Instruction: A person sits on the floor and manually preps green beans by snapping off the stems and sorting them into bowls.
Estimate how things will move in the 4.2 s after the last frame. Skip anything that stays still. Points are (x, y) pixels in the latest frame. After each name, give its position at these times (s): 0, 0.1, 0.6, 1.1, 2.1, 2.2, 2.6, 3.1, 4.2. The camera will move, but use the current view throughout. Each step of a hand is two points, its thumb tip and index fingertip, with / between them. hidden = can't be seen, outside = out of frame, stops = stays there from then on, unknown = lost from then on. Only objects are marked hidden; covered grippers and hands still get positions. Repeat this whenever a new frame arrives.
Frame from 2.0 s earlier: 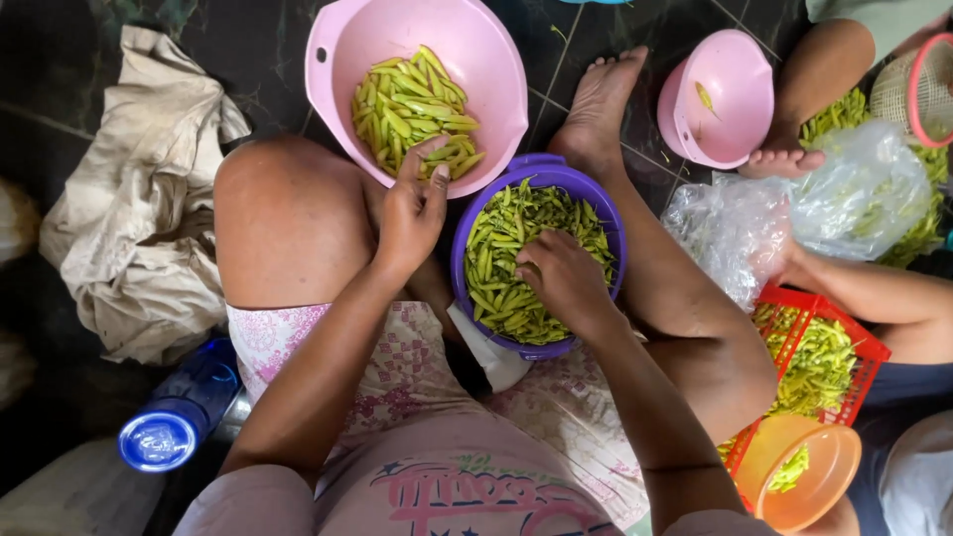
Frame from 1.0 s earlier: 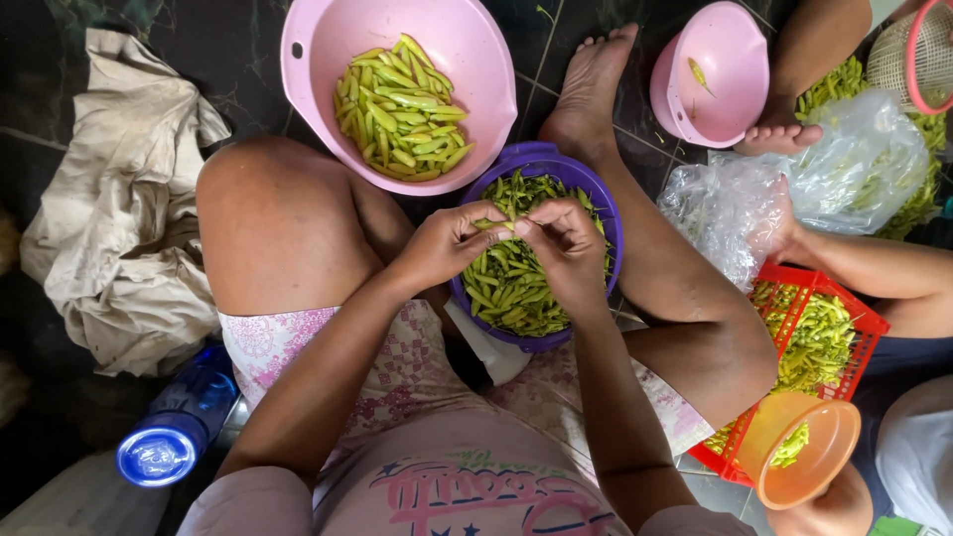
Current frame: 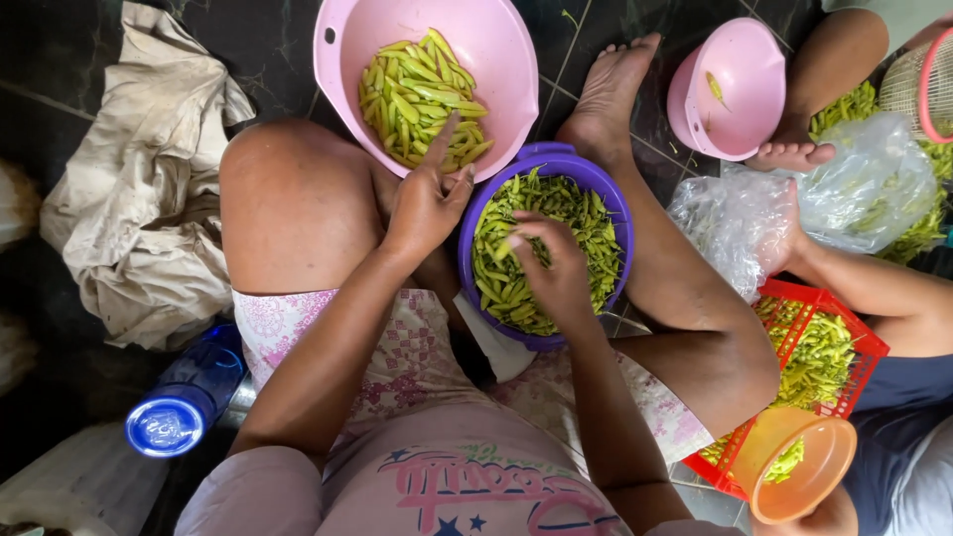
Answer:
green bean pod: (503, 249) (544, 230) (520, 234) (516, 218) (465, 154) hidden hidden hidden hidden
green bean pod: hidden hidden hidden hidden hidden hidden hidden (543, 218) (458, 163)
left hand: (464, 168)/(454, 118) (462, 171)/(439, 109) (504, 217)/(522, 195) (517, 222)/(524, 214) (481, 187)/(489, 147) (473, 181)/(476, 134) (475, 174)/(473, 108) (505, 218)/(525, 193) (464, 174)/(481, 158)
right hand: (513, 236)/(509, 232) (562, 221)/(558, 213) (540, 251)/(531, 232) (533, 239)/(531, 228) (507, 233)/(505, 222) (505, 237)/(503, 222) (525, 249)/(528, 238) (546, 240)/(540, 213) (513, 230)/(512, 219)

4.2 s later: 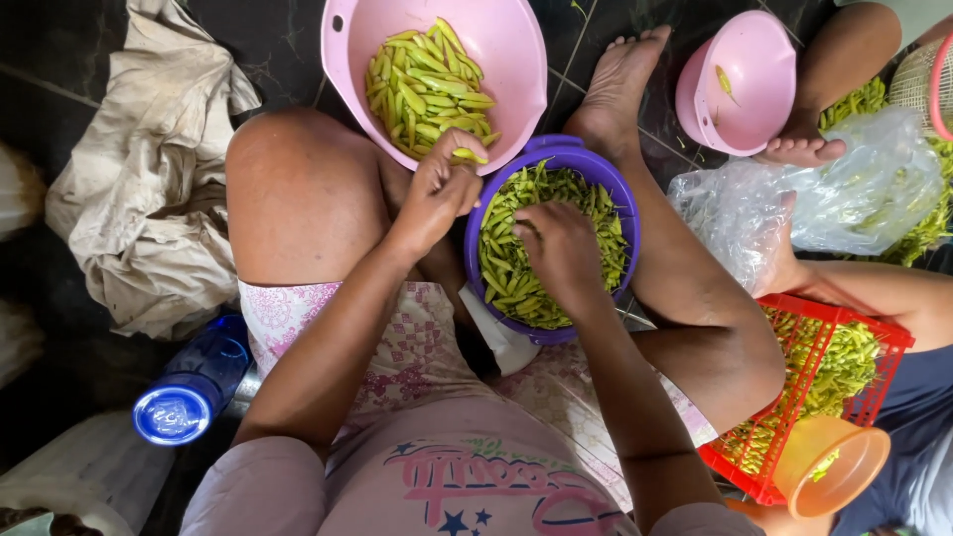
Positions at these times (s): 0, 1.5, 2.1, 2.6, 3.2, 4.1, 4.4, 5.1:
green bean pod: hidden (543, 227) (492, 157) (483, 142) hidden hidden hidden hidden
green bean pod: hidden hidden hidden hidden (544, 199) (517, 162) hidden hidden
left hand: (470, 165)/(488, 148) (531, 230)/(541, 239) (483, 163)/(503, 169) (474, 152)/(496, 152) (526, 205)/(542, 182) (513, 175)/(514, 165) (518, 178)/(505, 110) (537, 207)/(544, 209)
right hand: (519, 223)/(518, 211) (561, 231)/(553, 224) (593, 211)/(594, 183) (499, 229)/(497, 220) (566, 197)/(563, 188) (574, 210)/(571, 184) (542, 236)/(538, 231) (559, 214)/(556, 216)

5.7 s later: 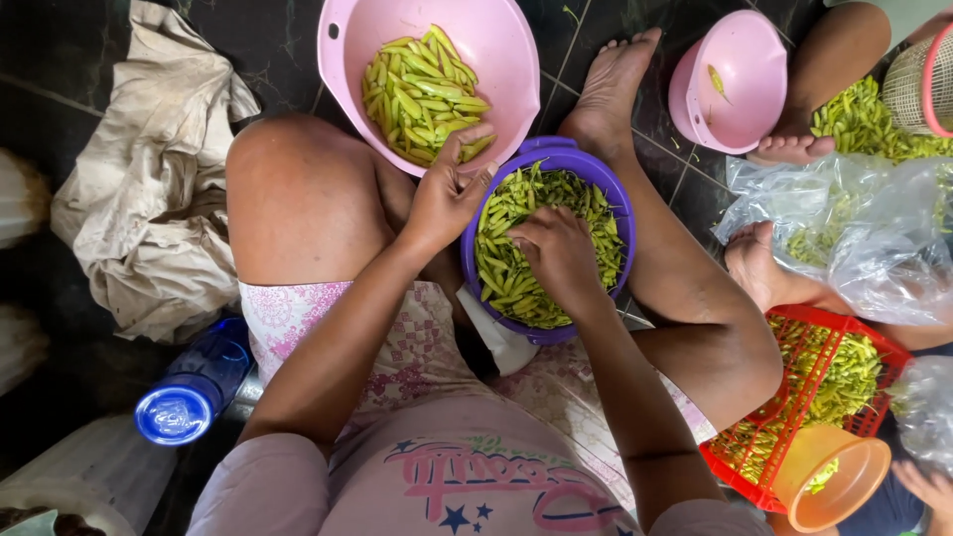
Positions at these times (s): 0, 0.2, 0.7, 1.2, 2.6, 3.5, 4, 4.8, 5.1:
green bean pod: hidden hidden (539, 215) (520, 205) hidden hidden hidden hidden hidden
green bean pod: hidden hidden hidden hidden (539, 237) (538, 228) (534, 217) (529, 249) (516, 200)
left hand: (497, 163)/(493, 126) (492, 176)/(483, 110) (520, 205)/(525, 159) (519, 209)/(526, 198) (516, 202)/(519, 197) (521, 217)/(524, 210) (523, 209)/(528, 202) (529, 236)/(531, 238) (507, 188)/(514, 180)
right hand: (517, 236)/(511, 233) (516, 236)/(517, 235) (566, 219)/(565, 210) (547, 207)/(546, 203) (563, 238)/(561, 234) (568, 235)/(568, 232) (554, 221)/(559, 221) (568, 245)/(569, 239) (593, 232)/(596, 205)

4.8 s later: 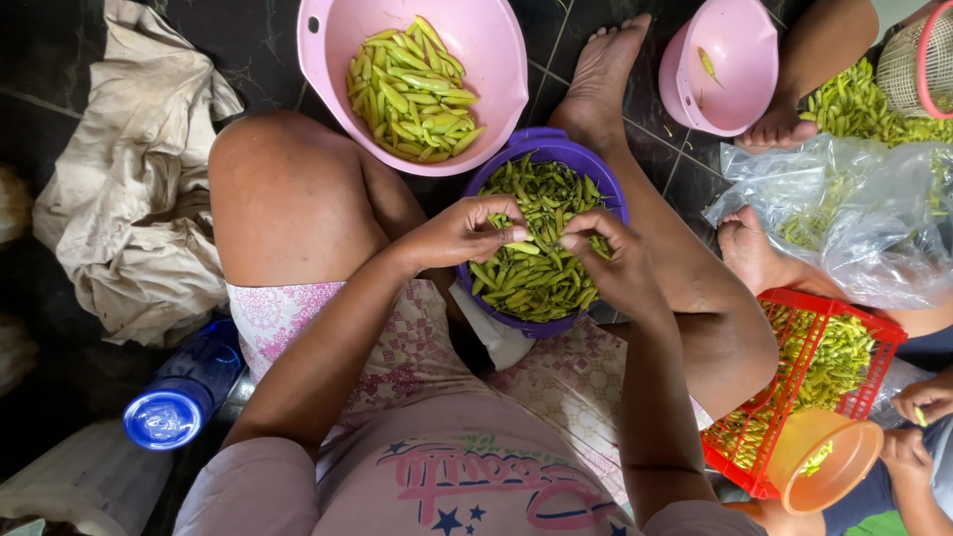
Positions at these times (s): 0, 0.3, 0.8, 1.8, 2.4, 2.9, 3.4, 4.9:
green bean pod: (521, 246) (506, 196) hidden hidden hidden hidden hidden hidden
green bean pod: hidden hidden hidden (570, 234) (525, 229) (520, 235) (528, 236) hidden
left hand: (520, 232)/(523, 234) (498, 184)/(504, 176) (432, 141)/(399, 89) (515, 231)/(532, 202) (497, 227)/(504, 235) (502, 238)/(504, 233) (510, 235)/(519, 233) (519, 210)/(526, 198)
right hand: (560, 240)/(561, 234) (585, 227)/(588, 199) (547, 273)/(549, 242) (565, 246)/(559, 231) (559, 234)/(550, 219) (537, 247)/(537, 240) (559, 241)/(546, 239) (551, 207)/(546, 198)

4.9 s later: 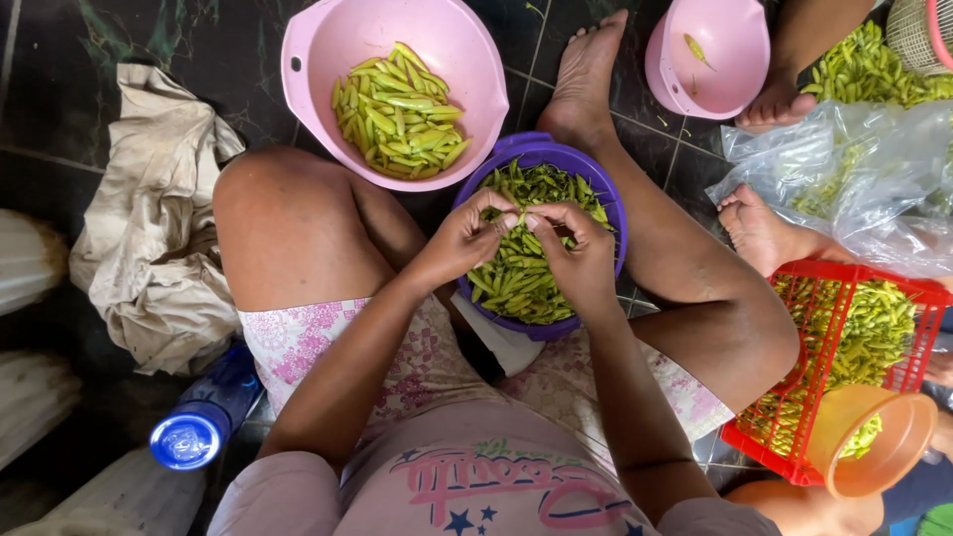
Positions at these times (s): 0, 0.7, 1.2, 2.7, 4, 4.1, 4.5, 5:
left hand: (509, 220)/(517, 208) (513, 218)/(518, 218) (449, 176)/(423, 123) (499, 194)/(510, 194) (420, 164)/(408, 123) (418, 169)/(391, 120) (448, 184)/(414, 127) (518, 224)/(533, 192)
right hand: (536, 215)/(531, 206) (541, 222)/(540, 220) (545, 263)/(546, 246) (571, 206)/(564, 201) (457, 350)/(439, 311) (492, 331)/(470, 309) (537, 283)/(531, 258) (579, 219)/(574, 201)

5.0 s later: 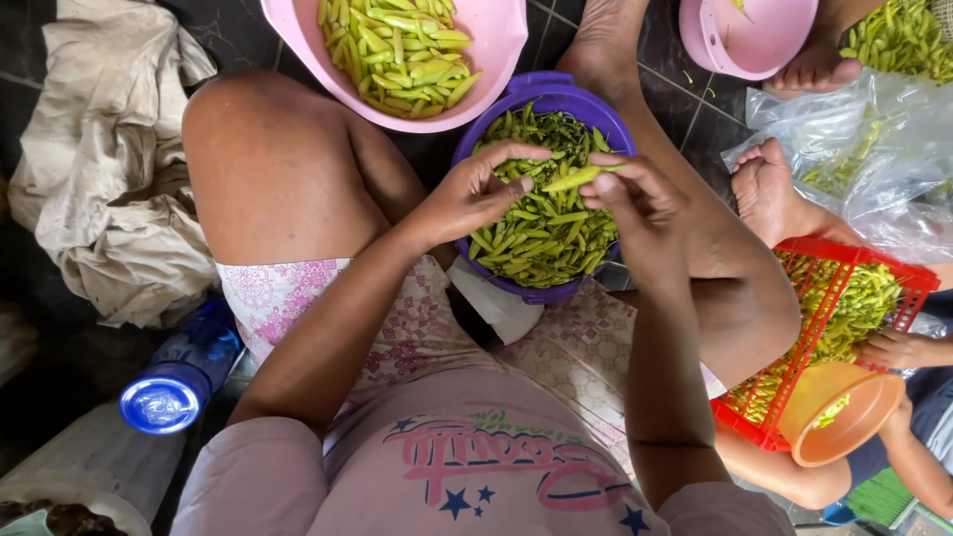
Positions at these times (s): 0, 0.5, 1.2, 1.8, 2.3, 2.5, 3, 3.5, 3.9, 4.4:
green bean pod: (573, 179) (534, 184) hidden hidden hidden hidden hidden hidden hidden hidden
green bean pod: hidden hidden hidden (554, 181) (528, 174) (528, 178) (527, 173) (485, 124) (438, 96) hidden
left hand: (533, 180)/(552, 143) (529, 183)/(538, 186) (456, 97)/(443, 53) (539, 179)/(546, 154) (535, 171)/(534, 173) (534, 170)/(532, 175) (533, 168)/(533, 182) (491, 120)/(499, 135) (445, 94)/(458, 81) (518, 153)/(516, 97)
right hand: (601, 179)/(596, 158) (560, 189)/(560, 180) (594, 228)/(593, 211) (580, 193)/(578, 190) (556, 192)/(553, 190) (554, 194)/(548, 197) (543, 199)/(540, 201) (565, 190)/(560, 165) (528, 222)/(522, 202) (589, 183)/(590, 167)

